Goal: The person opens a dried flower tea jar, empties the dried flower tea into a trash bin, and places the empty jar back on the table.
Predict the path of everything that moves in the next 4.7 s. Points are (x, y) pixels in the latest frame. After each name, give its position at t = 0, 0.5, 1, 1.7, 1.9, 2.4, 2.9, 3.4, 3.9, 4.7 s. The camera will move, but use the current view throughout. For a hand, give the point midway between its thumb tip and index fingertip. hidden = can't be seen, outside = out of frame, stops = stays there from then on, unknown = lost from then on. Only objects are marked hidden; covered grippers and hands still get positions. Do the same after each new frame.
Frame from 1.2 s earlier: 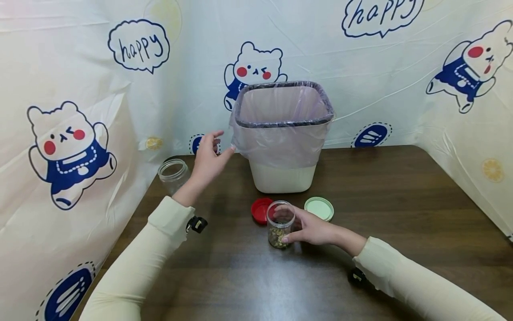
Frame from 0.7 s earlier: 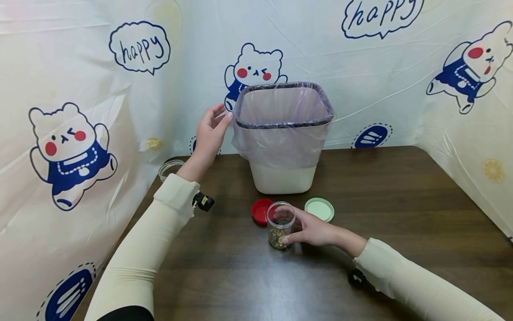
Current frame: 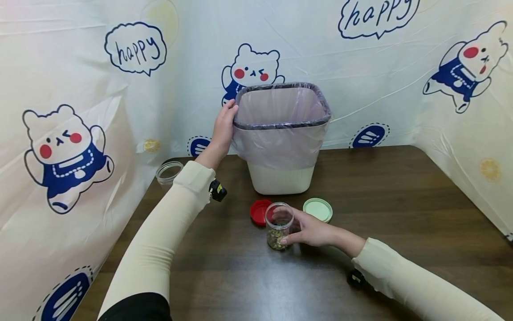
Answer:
clear plastic tea jar: (279, 226) (279, 226) (279, 226) (288, 212) (296, 203) (319, 176) (343, 149) (360, 127) (367, 100) (344, 83)
left hand: (227, 101) (229, 104) (230, 108) (231, 111) (231, 112) stops
right hand: (269, 228) (269, 228) (268, 228) (278, 212) (285, 204) (309, 178) (333, 148) (352, 121) (358, 90) (334, 77)

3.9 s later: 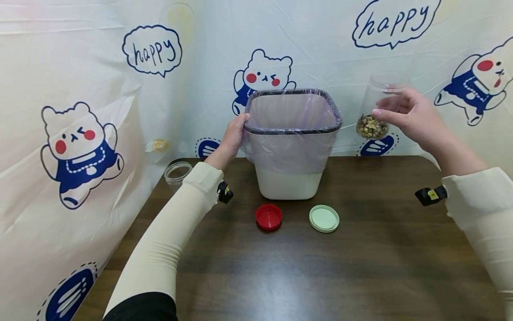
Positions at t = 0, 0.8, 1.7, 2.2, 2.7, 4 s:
clear plastic tea jar: (380, 108) (358, 91) (337, 83) (330, 85) (326, 91) (322, 94)
right hand: (372, 99) (348, 84) (331, 81) (324, 84) (318, 90) (313, 90)

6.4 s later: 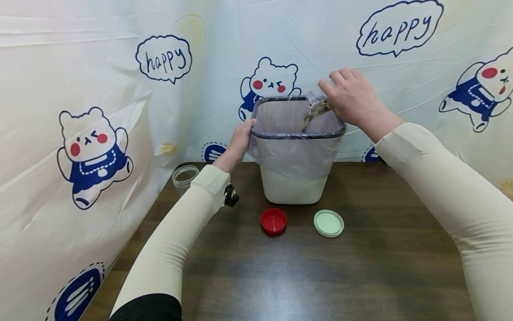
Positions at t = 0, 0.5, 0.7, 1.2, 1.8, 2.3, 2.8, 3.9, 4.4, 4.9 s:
clear plastic tea jar: (329, 96) (328, 95) (328, 95) (328, 94) (327, 92) (327, 91) (326, 91) (322, 92) (317, 94) (317, 94)
right hand: (321, 88) (321, 89) (320, 89) (320, 91) (319, 88) (316, 86) (317, 90) (310, 91) (303, 96) (304, 99)

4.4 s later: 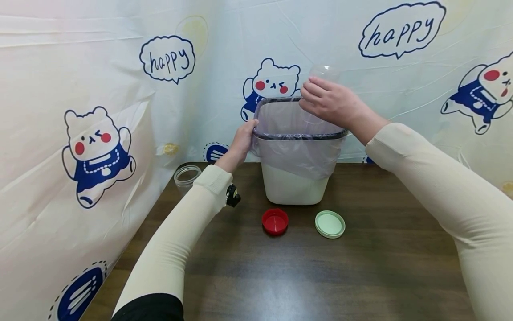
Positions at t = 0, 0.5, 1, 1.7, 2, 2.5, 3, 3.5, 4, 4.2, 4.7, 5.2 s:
clear plastic tea jar: (320, 95) (319, 95) (320, 94) (332, 84) (332, 88) (336, 86) (346, 89) (344, 110) (331, 144) (325, 162) (317, 187) (310, 211)
right hand: (305, 97) (306, 100) (305, 98) (321, 83) (324, 85) (330, 84) (335, 85) (333, 107) (320, 142) (315, 159) (309, 185) (301, 209)

